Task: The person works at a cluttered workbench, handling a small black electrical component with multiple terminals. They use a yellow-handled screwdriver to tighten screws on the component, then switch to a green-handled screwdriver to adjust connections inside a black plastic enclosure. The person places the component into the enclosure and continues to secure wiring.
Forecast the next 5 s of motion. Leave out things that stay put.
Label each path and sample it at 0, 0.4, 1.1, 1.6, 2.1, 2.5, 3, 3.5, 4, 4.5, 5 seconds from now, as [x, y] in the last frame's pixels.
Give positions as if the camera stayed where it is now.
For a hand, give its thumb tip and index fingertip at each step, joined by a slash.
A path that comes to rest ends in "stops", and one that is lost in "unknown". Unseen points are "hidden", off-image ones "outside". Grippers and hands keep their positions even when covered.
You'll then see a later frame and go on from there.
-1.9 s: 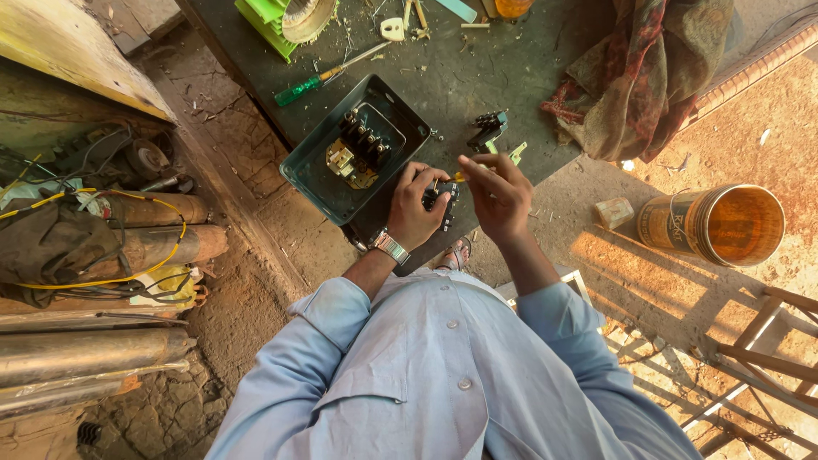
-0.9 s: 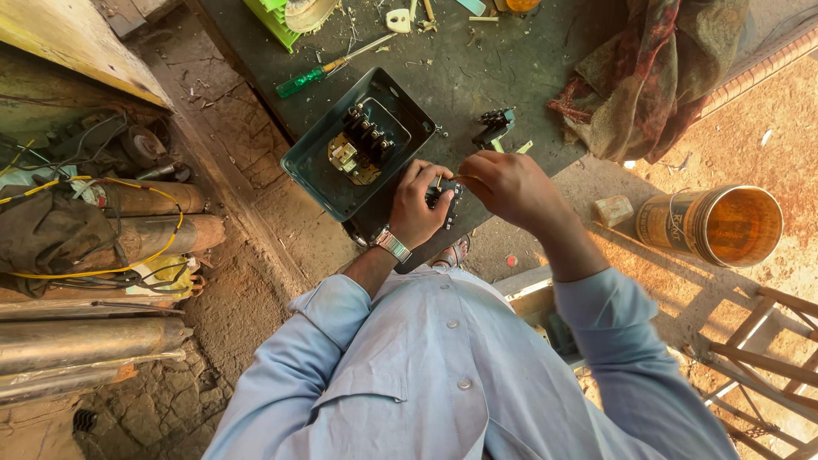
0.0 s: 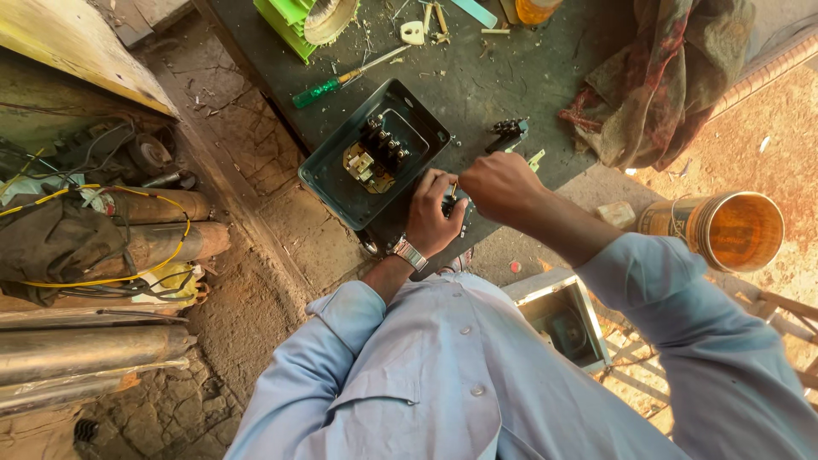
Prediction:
yellow-handled screwdriver: [471, 182] [474, 179] [500, 224] [497, 225] hidden hidden hidden hidden hidden hidden hidden
left hand: [463, 200]/[457, 180] [472, 218]/[465, 174] [473, 224]/[469, 207] stops
right hand: [488, 193]/[488, 195] [485, 184]/[485, 183] [490, 226]/[491, 222] [490, 227]/[491, 224] [483, 226]/[483, 220] [484, 224]/[484, 218] [492, 220]/[481, 214] [486, 216]/[477, 210] [487, 215]/[479, 214] [489, 221]/[482, 214] [486, 222]/[490, 221]

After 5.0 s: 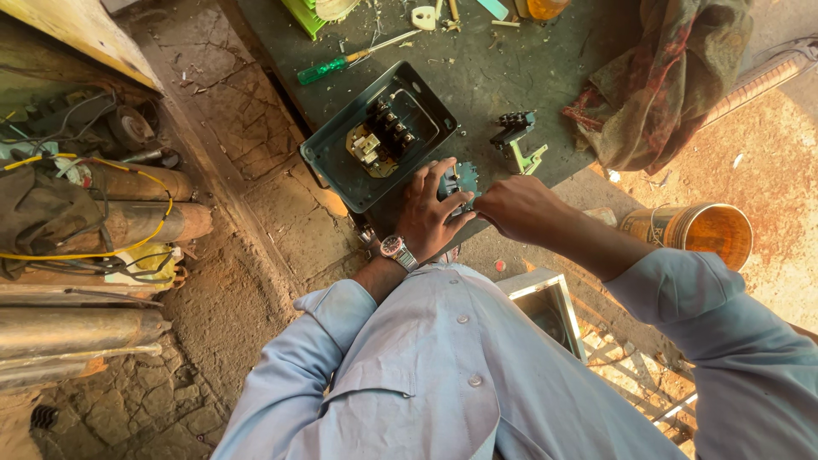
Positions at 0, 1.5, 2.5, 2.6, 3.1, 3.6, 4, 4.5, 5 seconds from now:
yellow-handled screwdriver: hidden hidden hidden hidden [521, 209] [512, 217] [510, 216] [495, 224] [499, 231]
left hand: [470, 217]/[469, 196] [470, 220]/[470, 201] [468, 221]/[472, 199] [469, 221]/[472, 199] [463, 215]/[468, 204] [462, 211]/[465, 197] [461, 212]/[462, 208] [457, 210]/[454, 173] [457, 213]/[450, 155]
right hand: [483, 215]/[487, 214] [487, 220]/[485, 210] [495, 220]/[492, 218] [492, 221]/[492, 220] [504, 212]/[502, 204] [498, 216]/[495, 206] [496, 215]/[492, 204] [483, 224]/[481, 209] [484, 221]/[479, 214]

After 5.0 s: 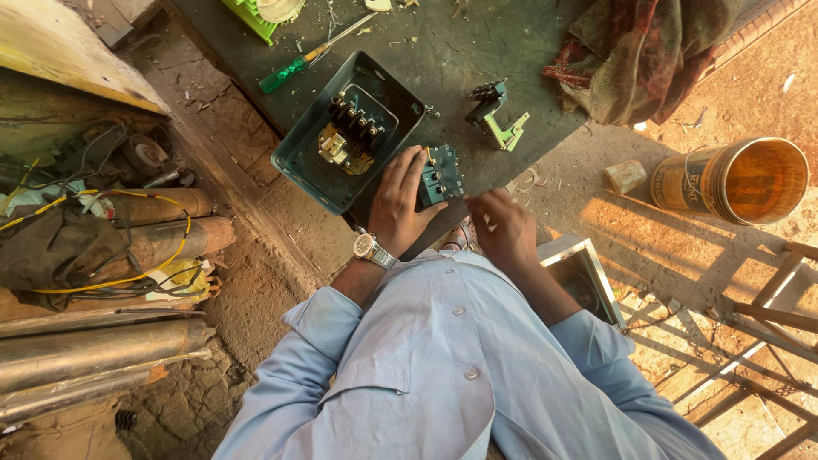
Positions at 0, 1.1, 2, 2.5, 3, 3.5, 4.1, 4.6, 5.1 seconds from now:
black electrical component with terminals: [440, 175] [438, 175] [439, 174] [529, 226] [549, 254] [426, 218] [202, 167] [191, 172] [278, 166]
yellow-handled screwdriver: [486, 218] [481, 218] [483, 218] [567, 198] [547, 203] [484, 199] [387, 176] [449, 154] [426, 134]
black plastic enclosure: [349, 132] [349, 132] [349, 132] [349, 132] [349, 132] [349, 132] [346, 127] [389, 147] [397, 172]
left hand: [443, 206]/[423, 149] [444, 203]/[426, 154] [442, 204]/[424, 154] [533, 280]/[448, 206] [561, 307]/[474, 247] [447, 251]/[375, 237] [154, 197]/[201, 135] [130, 193]/[238, 140] [284, 204]/[278, 124]
right hand: [469, 210]/[464, 204] [471, 215]/[459, 199] [480, 208]/[469, 192] [548, 199]/[556, 180] [533, 211]/[540, 197] [473, 239]/[478, 185] [369, 178]/[410, 147] [443, 170]/[446, 127] [433, 145]/[413, 123]

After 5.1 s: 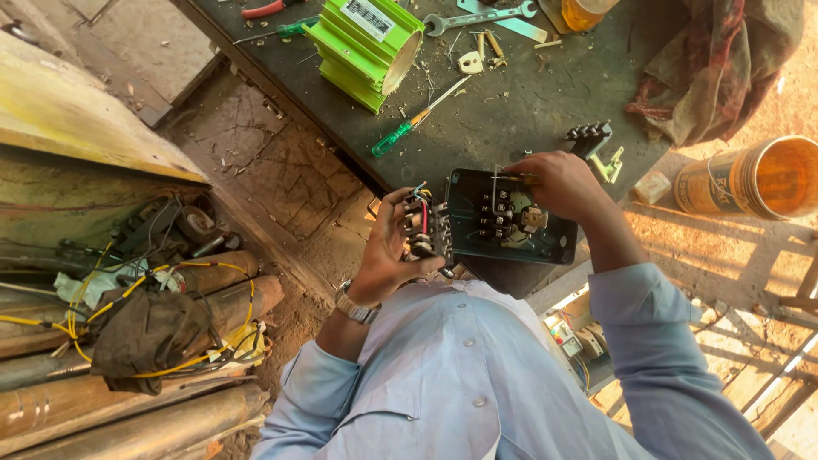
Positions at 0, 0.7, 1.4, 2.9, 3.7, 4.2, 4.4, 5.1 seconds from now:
black electrical component with terminals: [427, 230] [494, 211] [496, 209] [545, 206] [493, 215] [465, 206] stops
yellow-handled screwdriver: [523, 178] [580, 211] [575, 209] outside [541, 139] [497, 110] stops
green-handled screwdriver: [410, 125] [410, 125] [410, 125] [410, 125] [410, 125] [405, 132] [389, 129] [548, 163]
left hand: [441, 265]/[418, 191] [477, 240]/[472, 181] [470, 237]/[471, 176] [487, 236]/[497, 171] [467, 232]/[462, 171] [395, 153]/[387, 144] [388, 139]/[380, 125] [491, 234]/[480, 223]
right hand: [531, 187]/[508, 169] [581, 215]/[579, 187] [589, 220]/[580, 191] outside [547, 154]/[552, 123] [530, 158]/[529, 140] [534, 154]/[529, 137] [529, 169]/[526, 155]

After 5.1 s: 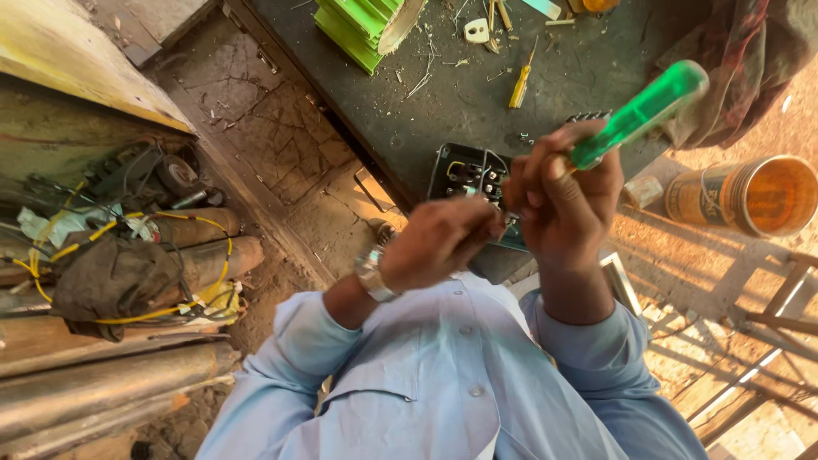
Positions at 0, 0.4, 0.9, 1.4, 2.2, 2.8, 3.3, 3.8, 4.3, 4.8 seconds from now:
black electrical component with terminals: [472, 180] [472, 180] [472, 180] [470, 111] [450, 132] [447, 137] [445, 140] [449, 142] stops
green-handled screwdriver: [578, 157] [779, 147] [563, 194] [584, 186] [586, 155] [543, 134] [527, 130] [495, 111] [488, 118] [486, 117]
black plastic enclosure: [476, 189] [476, 189] [502, 195] [478, 145] [454, 147] [448, 150] [446, 154] [450, 157] stops
left hand: [503, 222]/[493, 210] [442, 208]/[430, 201] [447, 162]/[452, 144] [467, 161]/[469, 122] [461, 189]/[458, 120] [457, 190]/[458, 118] [457, 192]/[455, 115] [457, 190]/[456, 121] [456, 189]/[455, 124] [455, 185]/[456, 129]
right hand: [558, 160]/[557, 145] [737, 139]/[741, 123] [540, 190]/[546, 185] [562, 175]/[568, 166] [650, 137]/[584, 152] [591, 101]/[547, 120] [559, 96]/[539, 107] [506, 94]/[511, 68] [494, 98]/[504, 76] [502, 99]/[503, 77]

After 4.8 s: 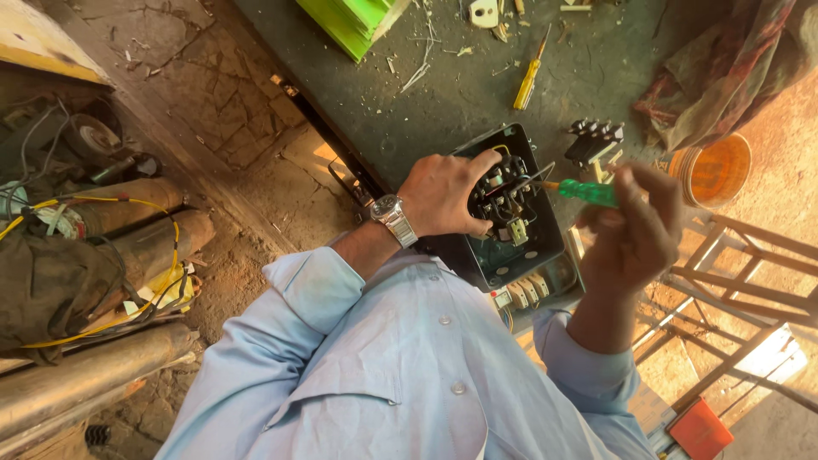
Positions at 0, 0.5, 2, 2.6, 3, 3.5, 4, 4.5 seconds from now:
black electrical component with terminals: [501, 189] [503, 187] [502, 183] [503, 181] [503, 180] [504, 165] [504, 165] hidden
green-handled screwdriver: [569, 189] [575, 189] [559, 178] [562, 173] [571, 178] [543, 168] hidden hidden
black plastic enclosure: [498, 207] [500, 205] [498, 200] [497, 196] [498, 196] [511, 187] stops
left hand: [489, 222]/[496, 152] [490, 224]/[499, 151] [489, 219]/[494, 148] [489, 218]/[491, 145] [489, 217]/[490, 145] [534, 190]/[537, 123] [668, 199]/[675, 182] [659, 214]/[667, 171]
right hand: [617, 201]/[625, 172] [623, 201]/[613, 178] [636, 185]/[624, 202] [646, 175]/[629, 197] [613, 200]/[607, 204] [612, 172]/[599, 195] [673, 206]/[667, 210] [661, 191]/[627, 199]

